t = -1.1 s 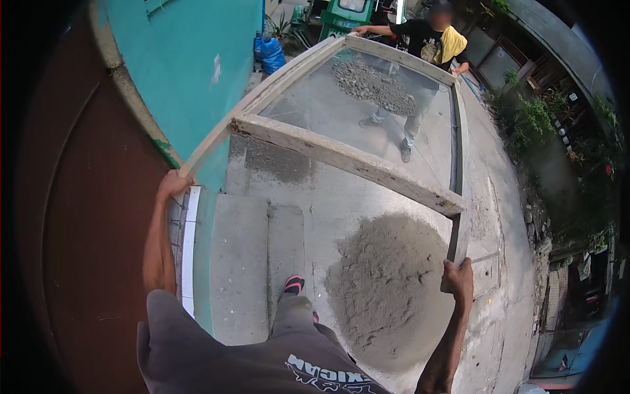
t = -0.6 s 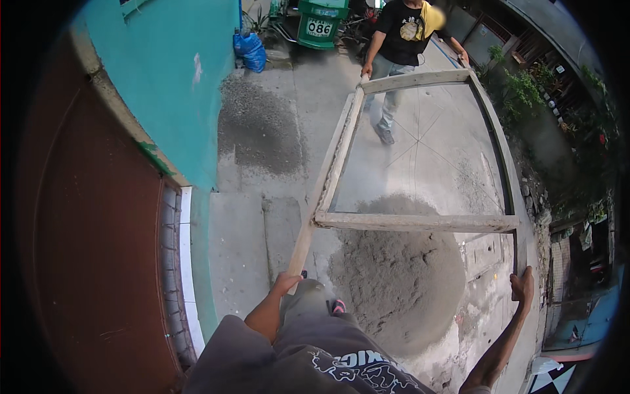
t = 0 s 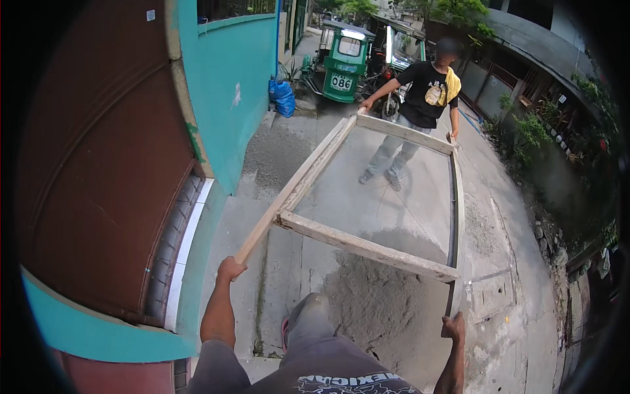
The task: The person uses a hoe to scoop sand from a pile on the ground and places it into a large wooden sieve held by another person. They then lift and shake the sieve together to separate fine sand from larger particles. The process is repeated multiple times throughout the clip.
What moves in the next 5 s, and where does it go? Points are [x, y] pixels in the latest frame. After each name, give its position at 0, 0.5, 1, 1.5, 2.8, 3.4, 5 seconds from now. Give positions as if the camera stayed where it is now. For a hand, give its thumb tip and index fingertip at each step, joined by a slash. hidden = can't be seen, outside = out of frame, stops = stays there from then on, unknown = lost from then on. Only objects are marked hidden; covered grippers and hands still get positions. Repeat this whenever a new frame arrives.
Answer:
wooden-framed mesh sieve: [386, 185] [410, 234] [418, 278] [433, 294] [427, 316] [431, 321] [438, 328]
left hand: [247, 269]/[237, 265] [279, 341]/[269, 335] [272, 383]/[264, 376] outside/[282, 393] outside outside outside
right hand: [447, 319]/[456, 317] [465, 360]/[474, 356] outside outside [470, 385]/[474, 382] outside unknown

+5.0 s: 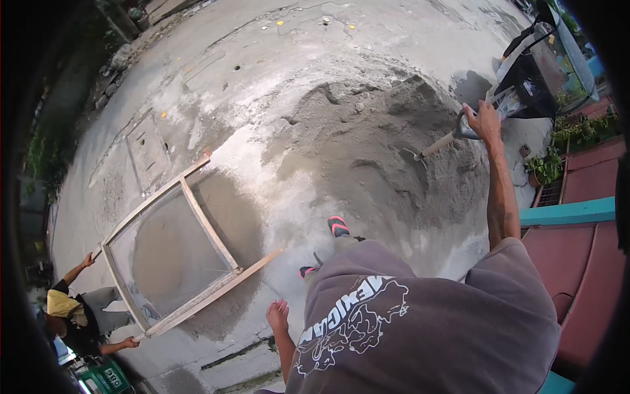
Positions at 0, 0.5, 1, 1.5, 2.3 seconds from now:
shovel with wooden shaft and black D-grip: [439, 145] [420, 182] [437, 173] [496, 226] [409, 306]
left hand: [276, 304]/[277, 301] [289, 286]/[289, 284] [275, 269]/[277, 269] [385, 205]/[389, 214] [418, 299]/[415, 302]
right hand: [464, 110]/[475, 106] [417, 216]/[422, 211] [449, 179]/[453, 179] [560, 284]/[552, 275] [442, 393]/outside

